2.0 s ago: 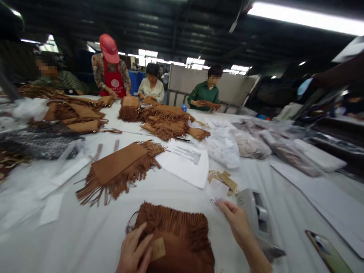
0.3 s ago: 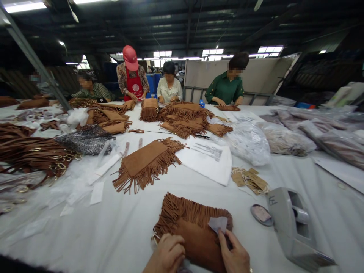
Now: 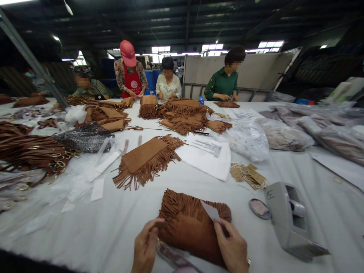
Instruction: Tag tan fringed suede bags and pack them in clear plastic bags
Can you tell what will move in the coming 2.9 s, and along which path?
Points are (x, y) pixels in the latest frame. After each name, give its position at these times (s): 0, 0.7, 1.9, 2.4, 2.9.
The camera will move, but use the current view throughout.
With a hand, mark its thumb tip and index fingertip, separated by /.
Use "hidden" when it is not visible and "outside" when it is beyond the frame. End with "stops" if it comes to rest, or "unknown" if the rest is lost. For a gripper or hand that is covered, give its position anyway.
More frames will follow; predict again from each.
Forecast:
tan fringed suede bag: (193, 229) (199, 228) (197, 226) (201, 229) (196, 234)
small translucent packet: (211, 212) (166, 230) (172, 215) (176, 217) (175, 221)
kraft paper hang tag: (161, 223) (140, 204) (177, 224) (178, 232) (173, 235)
left hand: (155, 228)/(159, 224) (142, 207)/(142, 205) (170, 229)/(176, 221) (175, 218)/(170, 197) (165, 214)/(161, 196)
right hand: (216, 220)/(216, 218) (174, 230)/(169, 234) (189, 214)/(186, 212) (178, 214)/(175, 216) (244, 241)/(246, 225)

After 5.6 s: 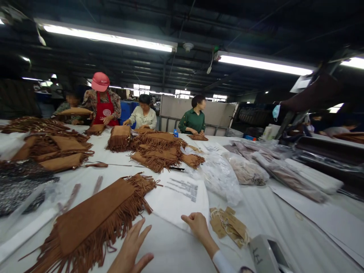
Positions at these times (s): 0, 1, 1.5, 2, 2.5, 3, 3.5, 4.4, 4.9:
clear printed plastic bag: (179, 197) (180, 198) (180, 201) (172, 224) (167, 246) (162, 266) outside outside outside
left hand: (145, 251)/(148, 228) (162, 197)/(163, 196) (159, 177)/(157, 177) (137, 211)/(134, 214) outside outside outside outside outside
right hand: (185, 217)/(188, 223) (198, 212)/(194, 208) (216, 202)/(218, 202) (211, 218)/(214, 226) outside outside outside outside outside

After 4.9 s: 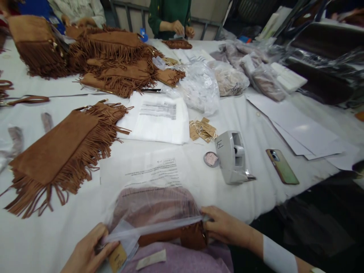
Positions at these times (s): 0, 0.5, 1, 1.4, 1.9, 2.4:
tan fringed suede bag: (159, 220) (159, 220) (155, 215) (149, 201) (145, 206) (144, 214)
clear printed plastic bag: (152, 196) (152, 197) (153, 198) (152, 189) (150, 195) (148, 203)
left hand: (115, 239)/(104, 247) (113, 244)/(104, 250) (105, 259)/(110, 245) (105, 235)/(108, 237) (103, 240)/(103, 243) (104, 239)/(107, 238)
right hand: (208, 232)/(206, 230) (210, 234)/(204, 229) (203, 227)/(197, 215) (194, 216)/(189, 206) (197, 221)/(186, 215) (192, 214)/(185, 209)

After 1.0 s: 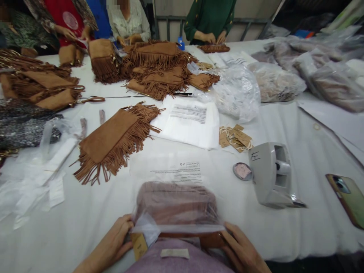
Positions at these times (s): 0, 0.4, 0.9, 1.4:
tan fringed suede bag: (177, 214) (173, 198) (170, 202) (169, 208)
clear printed plastic bag: (175, 197) (176, 188) (173, 194) (171, 200)
left hand: (129, 238)/(134, 228) (132, 217)/(134, 220) (129, 221)/(130, 224) (131, 221)/(134, 221)
right hand: (226, 244)/(220, 227) (218, 228)/(213, 216) (221, 234)/(208, 224) (216, 224)/(208, 217)

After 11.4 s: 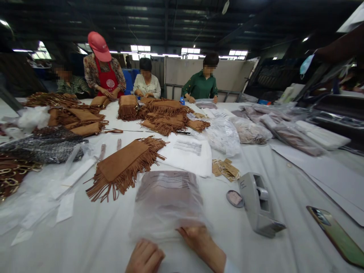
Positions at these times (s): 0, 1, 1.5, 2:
tan fringed suede bag: (169, 196) (167, 203) stops
clear printed plastic bag: (169, 206) (167, 221) (167, 221) (164, 225)
left hand: (153, 250)/(157, 252) (120, 252)/(117, 254) (118, 265)/(131, 242) (110, 266)/(115, 263)
right hand: (184, 229)/(188, 236) (211, 253)/(215, 257) unknown

